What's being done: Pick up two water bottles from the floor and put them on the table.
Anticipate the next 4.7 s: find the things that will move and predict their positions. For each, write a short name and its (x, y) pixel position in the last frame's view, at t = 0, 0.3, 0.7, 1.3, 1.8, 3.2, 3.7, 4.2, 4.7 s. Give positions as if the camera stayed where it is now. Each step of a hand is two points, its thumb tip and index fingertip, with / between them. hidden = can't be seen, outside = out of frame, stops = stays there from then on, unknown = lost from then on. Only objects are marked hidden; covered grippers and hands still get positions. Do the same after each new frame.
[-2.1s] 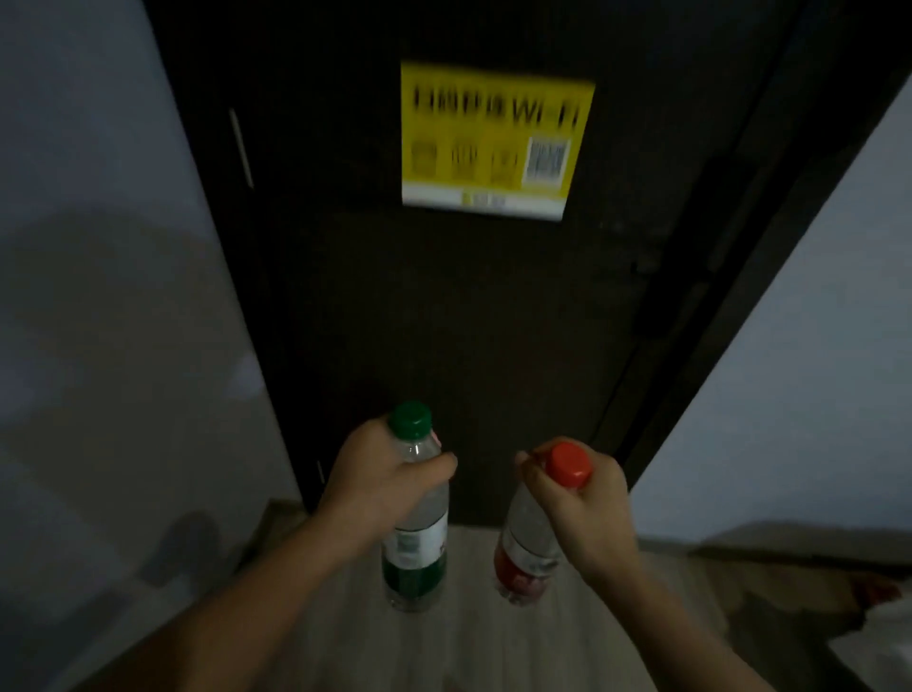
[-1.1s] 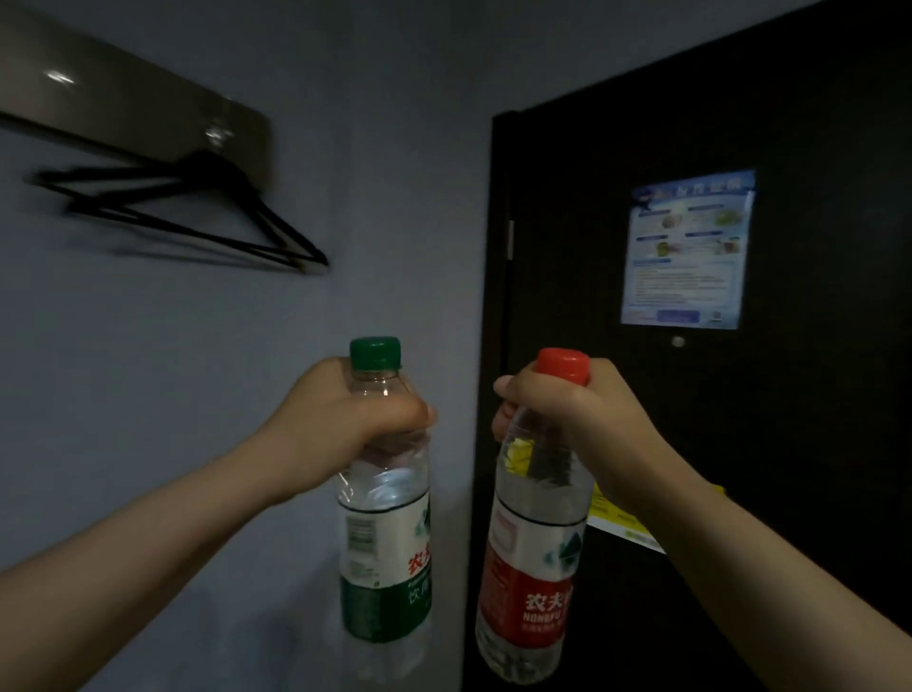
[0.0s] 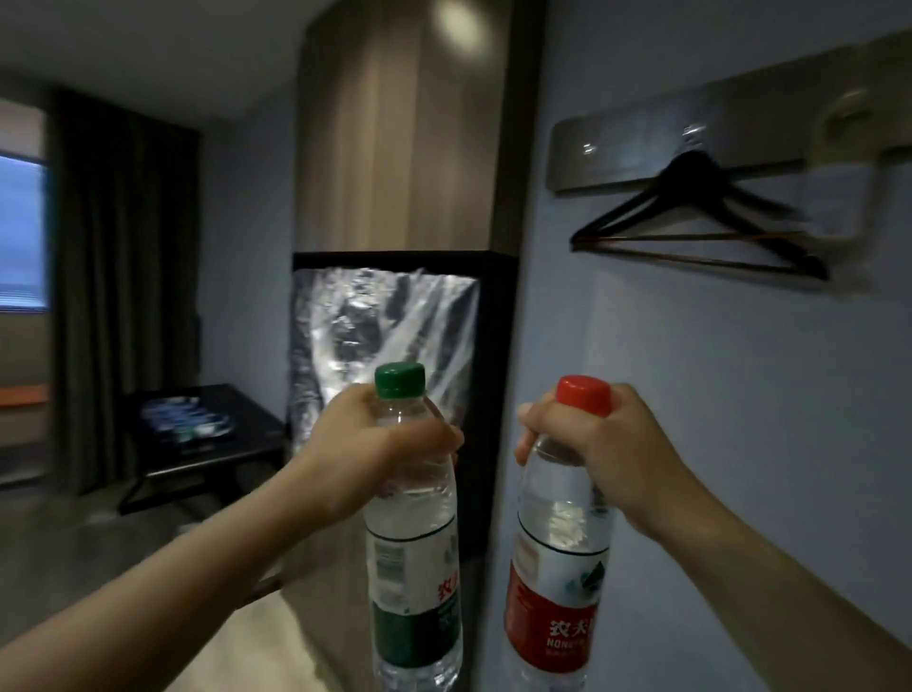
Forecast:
green-capped water bottle with green label: (412, 535) (320, 505) (171, 477) (37, 462) (47, 417) (5, 361) (1, 346) (38, 341) (61, 337)
red-capped water bottle with red label: (561, 542) (435, 494) (279, 462) (137, 444) (123, 407) (52, 359) (41, 348) (71, 343) (90, 341)
left hand: (459, 442)/(444, 432) (352, 428)/(341, 430) (199, 409)/(187, 412) (65, 412)/(59, 412) (67, 381)/(60, 382) (23, 343)/(16, 343) (21, 335)/(17, 334) (55, 332)/(51, 331) (77, 331)/(75, 330)
right hand: (519, 408)/(528, 443) (398, 408)/(405, 428) (258, 399)/(261, 415) (136, 395)/(139, 410) (114, 370)/(126, 383) (51, 338)/(60, 347) (50, 333)/(55, 341) (79, 331)/(83, 338) (101, 331)/(104, 338)

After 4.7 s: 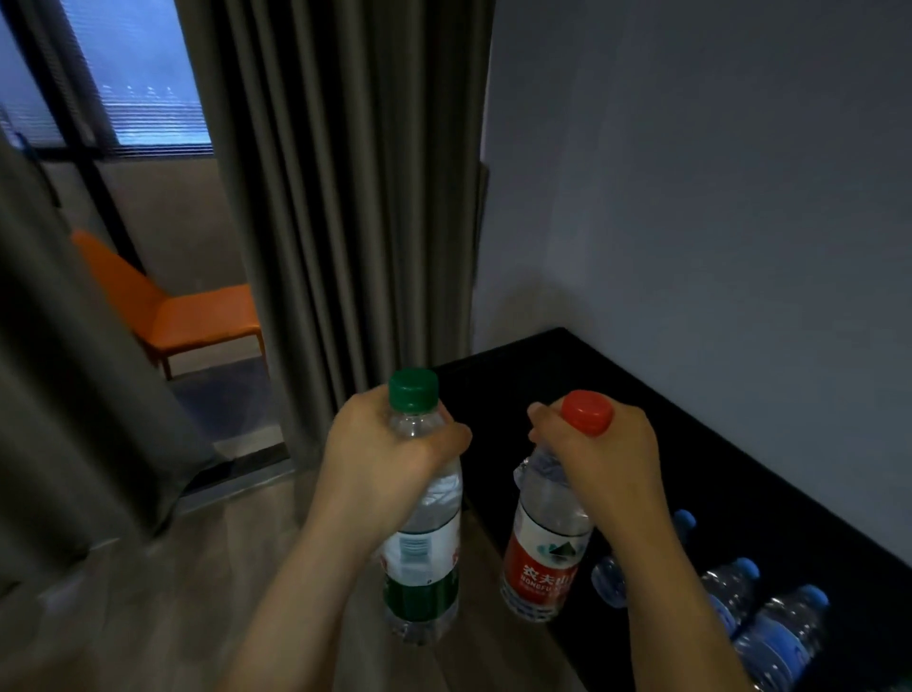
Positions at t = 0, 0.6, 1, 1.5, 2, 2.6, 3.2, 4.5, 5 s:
green-capped water bottle with green label: (420, 522) (411, 303) (472, 287) (482, 303) (495, 332) (505, 362) (506, 358) (506, 358) hidden
red-capped water bottle with red label: (553, 519) (494, 372) (523, 353) (519, 375) (525, 398) (529, 414) (528, 412) (528, 412) hidden
left hand: (459, 433)/(449, 432) (459, 326)/(449, 329) (497, 319)/(486, 324) (509, 350)/(494, 342) (521, 382)/(510, 375) (530, 397)/(518, 394) (527, 396)/(520, 392) (613, 409)/(644, 409) (650, 645)/(738, 691)
right hand: (536, 402)/(548, 433) (518, 336)/(523, 360) (541, 326)/(546, 351) (545, 366)/(544, 371) (553, 388)/(551, 395) (552, 404)/(555, 414) (547, 405)/(561, 417) (620, 425)/(655, 424) outside

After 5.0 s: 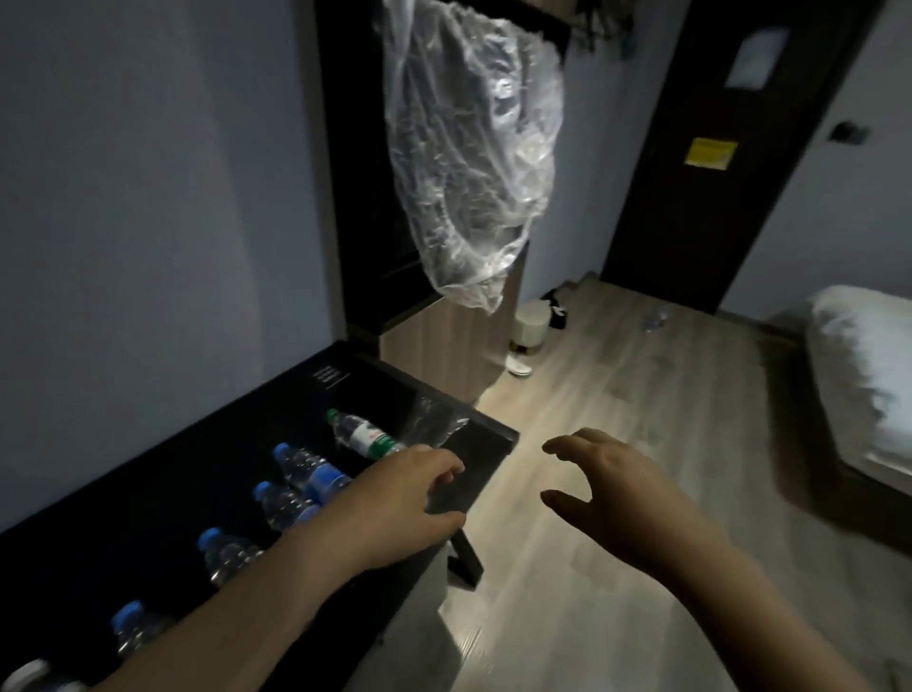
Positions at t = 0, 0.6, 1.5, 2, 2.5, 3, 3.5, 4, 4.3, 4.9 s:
left hand: (471, 511)/(473, 462) (618, 335)/(626, 308) (747, 235)/(747, 220) (754, 204)/(756, 192) (785, 196)/(786, 187) (776, 192)/(776, 184) (760, 187)/(759, 182) (753, 192)/(751, 188) (737, 196)/(736, 192) (714, 202)/(706, 208)
right hand: (534, 489)/(527, 435) (684, 334)/(696, 305) (778, 235)/(783, 218) (780, 205)/(785, 192) (807, 198)/(810, 187) (796, 193)/(796, 184) (776, 191)/(776, 184) (770, 196)/(769, 191) (754, 200)/(753, 197) (729, 213)/(728, 212)

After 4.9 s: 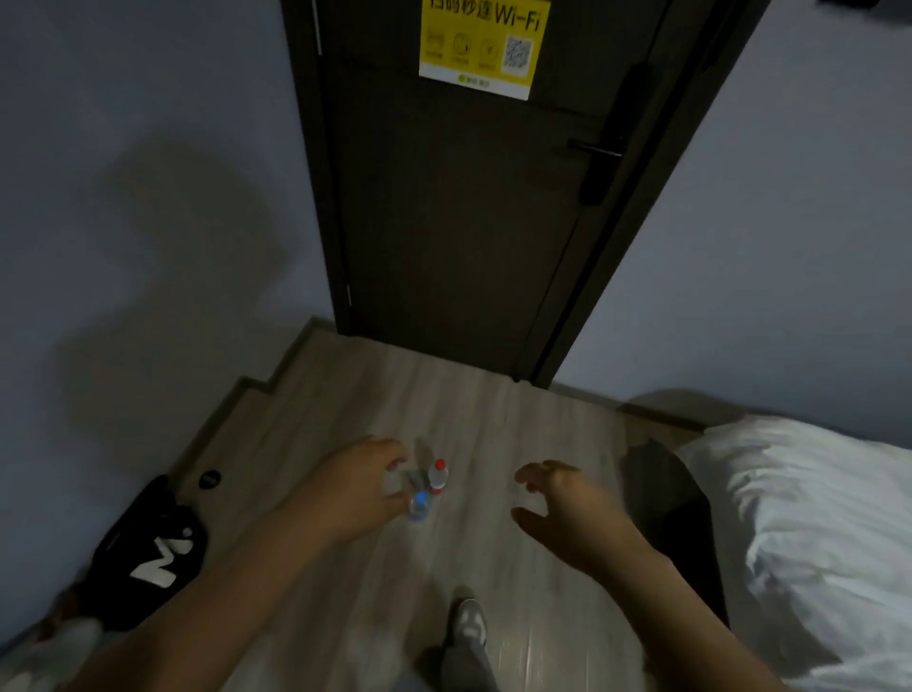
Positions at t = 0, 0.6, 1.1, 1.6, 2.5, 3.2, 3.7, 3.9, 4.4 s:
small blue-capped water bottle: (420, 505) (420, 505) (420, 505) (420, 505) (406, 494) (389, 372) (385, 116) (403, 28) outside
red-capped water bottle with red label: (437, 477) (437, 477) (437, 477) (437, 477) (444, 477) (433, 349) (468, 115) (511, 11) outside
left hand: (417, 498)/(404, 468) (432, 396)/(415, 401) (424, 462)/(411, 455) (427, 501)/(416, 485) (412, 492)/(404, 482) (398, 357)/(382, 349) (396, 57)/(389, 25) outside outside
right hand: (508, 507)/(507, 470) (490, 402)/(488, 386) (457, 449)/(458, 434) (439, 473)/(440, 453) (442, 470)/(444, 461) (433, 330)/(438, 312) (473, 19)/(483, 12) outside outside

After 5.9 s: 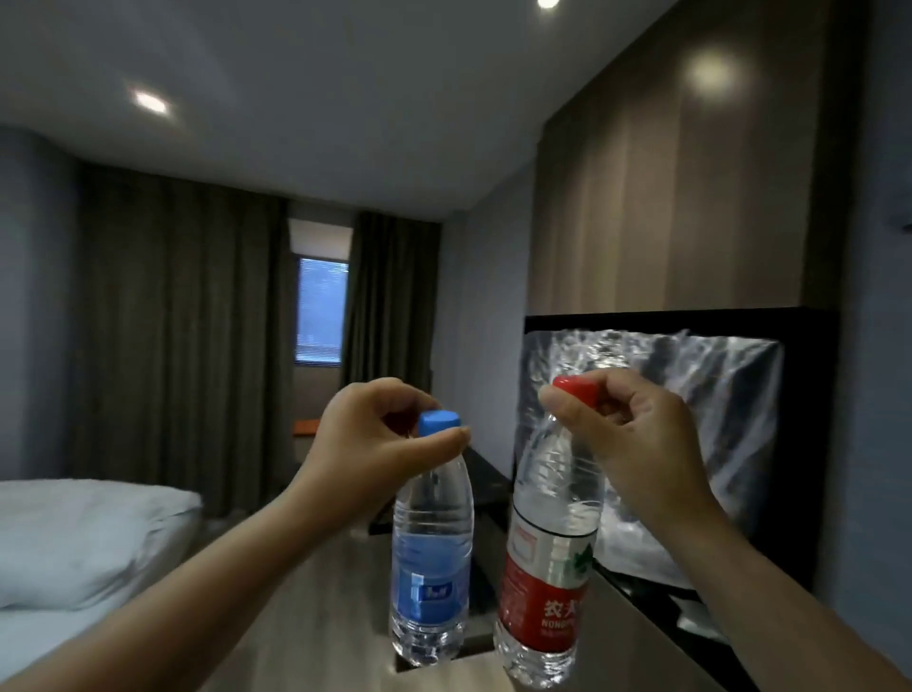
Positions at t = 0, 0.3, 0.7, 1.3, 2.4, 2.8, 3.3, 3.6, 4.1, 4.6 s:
small blue-capped water bottle: (432, 542) (381, 506) (322, 451) (341, 416) (346, 394) (356, 392) (357, 386) (368, 385) (379, 383) (372, 380)
red-capped water bottle with red label: (551, 535) (480, 489) (381, 435) (379, 407) (373, 404) (380, 407) (378, 408) (387, 409) (395, 402) (387, 402)
left hand: (472, 436)/(450, 423) (405, 422)/(388, 415) (342, 397)/(331, 393) (352, 387)/(346, 383) (358, 396)/(356, 392) (366, 402)/(364, 399) (372, 403)/(371, 400) (383, 405)/(382, 402) stops
right hand: (549, 396)/(557, 394) (468, 394)/(474, 393) (384, 376)/(391, 375) (377, 375)/(382, 376) (379, 393)/(382, 393) (386, 400)/(387, 399) (385, 402)/(389, 402) (395, 404)/(398, 404) (401, 397)/(403, 397) (394, 399)/(396, 397)

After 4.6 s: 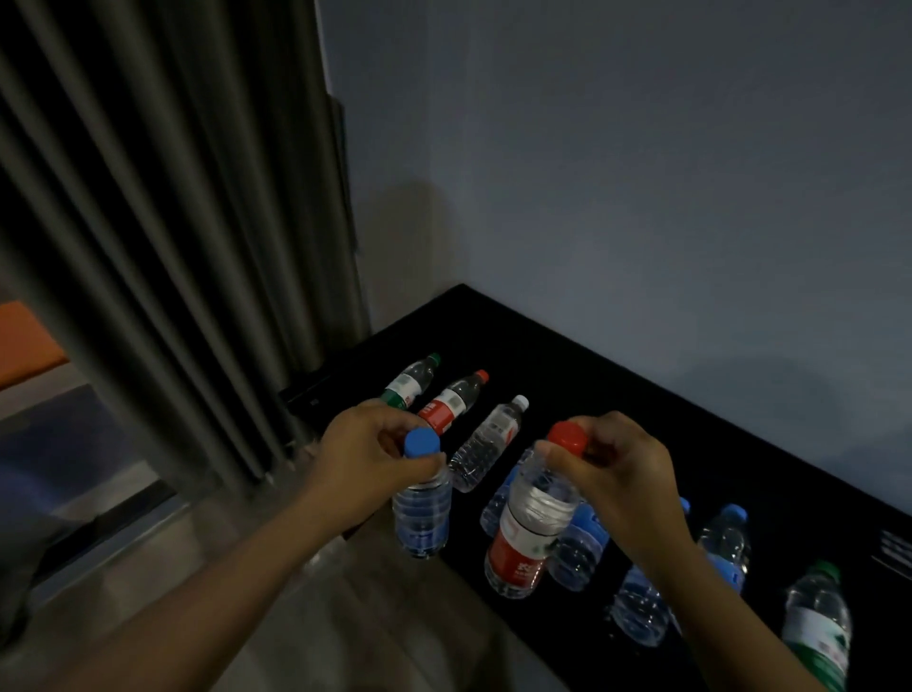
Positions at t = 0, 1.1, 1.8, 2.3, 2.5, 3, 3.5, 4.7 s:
small blue-capped water bottle: (422, 499) (456, 405) (466, 398) (468, 400) (467, 396) (470, 381) stops
red-capped water bottle with red label: (533, 517) (553, 501) (556, 520) (553, 528) (554, 523) (553, 492) stops
left hand: (442, 460)/(435, 438) (467, 406)/(454, 398) (492, 398)/(484, 390) (495, 399)/(489, 395) (495, 396)/(488, 393) (488, 399)/(487, 393) (484, 428)/(481, 419) (517, 442)/(500, 421)
right hand: (541, 451)/(553, 439) (569, 431)/(578, 444) (582, 439)/(592, 452) (576, 443)/(590, 455) (579, 438)/(593, 450) (556, 429)/(562, 440) (537, 443)/(543, 451) (557, 481)/(570, 487)

